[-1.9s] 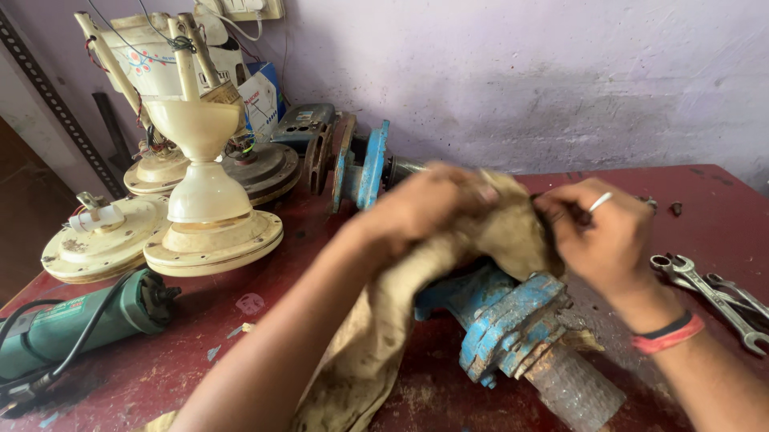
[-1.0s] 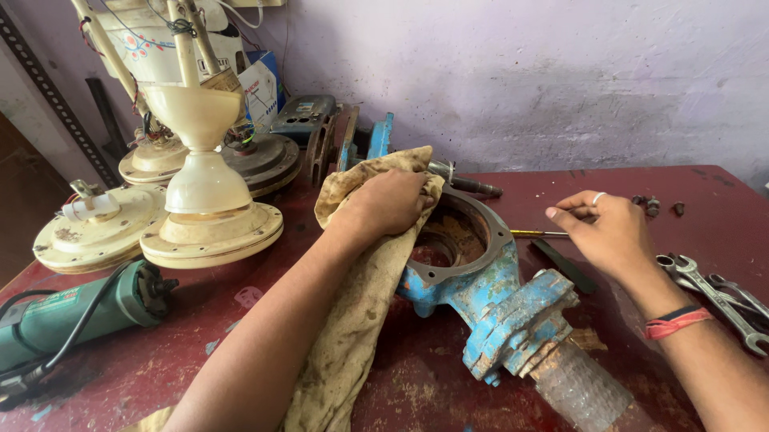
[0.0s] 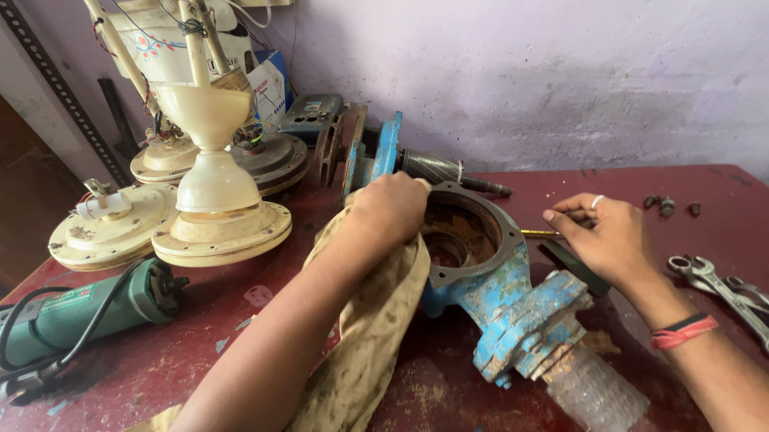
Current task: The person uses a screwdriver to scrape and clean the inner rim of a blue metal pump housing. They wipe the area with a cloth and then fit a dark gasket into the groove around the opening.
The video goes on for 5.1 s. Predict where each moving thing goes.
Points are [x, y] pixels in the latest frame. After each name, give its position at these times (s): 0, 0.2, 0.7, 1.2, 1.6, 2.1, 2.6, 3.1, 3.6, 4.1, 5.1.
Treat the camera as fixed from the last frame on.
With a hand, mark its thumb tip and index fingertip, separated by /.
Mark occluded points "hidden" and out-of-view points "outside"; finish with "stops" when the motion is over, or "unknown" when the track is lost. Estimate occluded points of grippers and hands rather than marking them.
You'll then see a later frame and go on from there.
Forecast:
stained beige cloth: [379, 306] [379, 308] [371, 312] [375, 318] [291, 281] [184, 255] stops
blue metal pump housing: [495, 288] [495, 288] [495, 288] [495, 288] [495, 288] [495, 288] [495, 288] [484, 283] [447, 235] [484, 253] [416, 185]
left hand: [413, 207]/[409, 208] [390, 219]/[391, 220] [409, 206]/[406, 202] [406, 204]/[400, 198] [288, 183]/[263, 180] [432, 339]/[485, 247] [509, 386]/[605, 326] [600, 406]/[594, 384] [556, 345]/[574, 297] [587, 290]/[572, 183] [475, 22]/outside
right hand: [549, 215]/[558, 210] [549, 218]/[558, 211] [550, 212]/[558, 204] [546, 215]/[551, 208] [544, 226]/[551, 216] [534, 263]/[556, 285] [609, 336]/[536, 297] [577, 245]/[541, 240] [523, 260]/[510, 238] [513, 274]/[510, 227] [465, 292]/[467, 208]

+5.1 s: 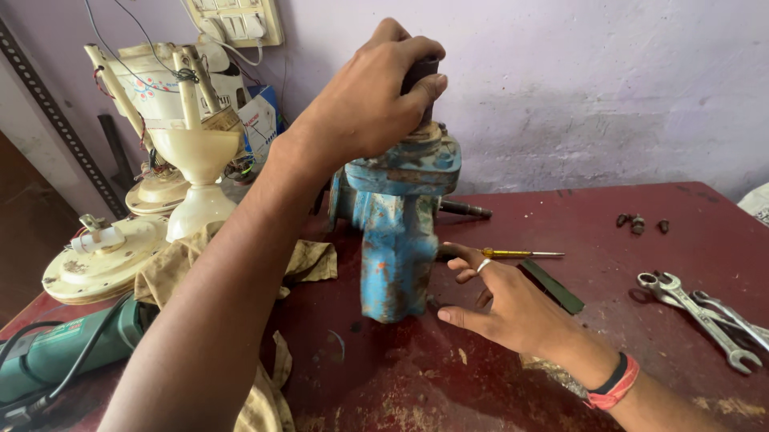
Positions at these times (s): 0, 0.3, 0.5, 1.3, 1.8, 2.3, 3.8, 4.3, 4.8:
blue metal pump housing: [399, 216] [403, 213] [387, 209] [349, 185] [349, 182] [349, 180] [353, 183] [360, 179] [353, 183]
yellow-handled screwdriver: [505, 253] [505, 253] [505, 253] [505, 253] [505, 253] [505, 253] [486, 225] [492, 131] [421, 175]
left hand: [438, 80]/[433, 54] [454, 85]/[425, 57] [406, 78]/[374, 59] [327, 91]/[314, 86] [317, 82]/[298, 72] [266, 138]/[291, 131] [262, 160]/[301, 153] stops
right hand: [443, 317]/[445, 238] [435, 316]/[449, 242] [434, 317]/[447, 239] [416, 318]/[420, 250] [423, 318]/[420, 256] [479, 279]/[480, 253] [531, 244]/[527, 235] [470, 152]/[467, 157] [397, 200]/[381, 196]

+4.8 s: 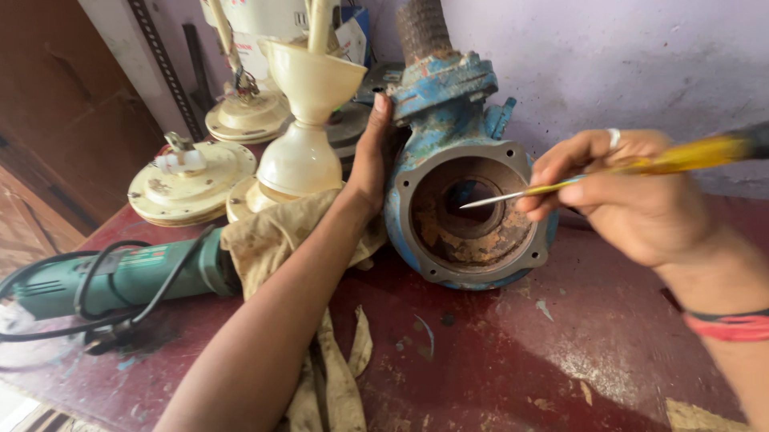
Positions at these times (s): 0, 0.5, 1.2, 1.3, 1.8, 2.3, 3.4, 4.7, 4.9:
yellow-handled screwdriver: [643, 166] [567, 227] [563, 237] [579, 234] [561, 255] [566, 256] [565, 269] [601, 353] [615, 357]
left hand: [376, 99]/[418, 97] [378, 98]/[414, 98] [378, 99]/[406, 100] [375, 99]/[403, 100] [379, 99]/[406, 98] [377, 97]/[406, 97] [381, 96]/[408, 93] [432, 114]/[431, 65] [429, 85]/[420, 74]
right hand: [571, 190]/[548, 181] [494, 257]/[505, 254] [492, 257]/[502, 267] [496, 257]/[506, 266] [488, 258]/[492, 269] [487, 263]/[483, 266] [482, 264]/[478, 265] [489, 281]/[490, 278] [488, 282]/[492, 279]

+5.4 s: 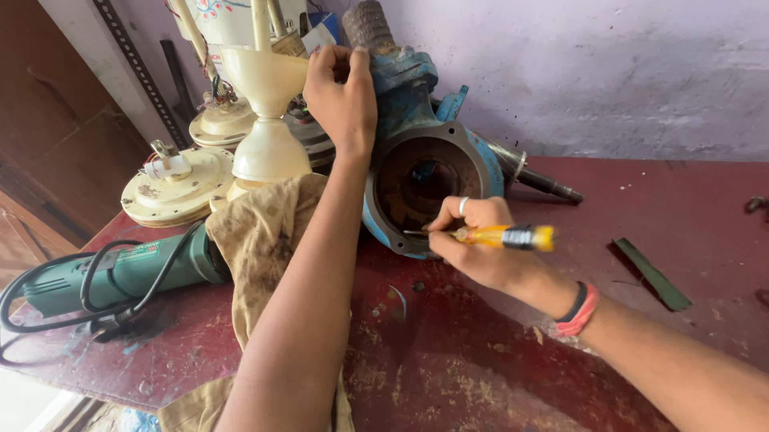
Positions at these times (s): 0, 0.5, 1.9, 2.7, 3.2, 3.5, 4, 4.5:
blue metal pump housing: [411, 125] [414, 127] [427, 116] [431, 93] [433, 115] [437, 132] [437, 142] [437, 126]
yellow-handled screwdriver: [478, 236] [478, 232] [491, 264] [486, 238] [492, 241] [497, 257] [491, 269] [546, 284]
left hand: [359, 55]/[355, 71] [362, 54]/[358, 69] [370, 74]/[377, 64] [370, 50]/[377, 44] [375, 76]/[382, 63] [379, 82]/[383, 79] [378, 92]/[388, 94] [377, 201]/[336, 131]
right hand: [437, 235]/[439, 237] [436, 233]/[438, 236] [450, 250]/[441, 248] [444, 219]/[432, 217] [444, 227]/[439, 220] [448, 236]/[445, 228] [447, 243]/[444, 231] [485, 254]/[477, 242]

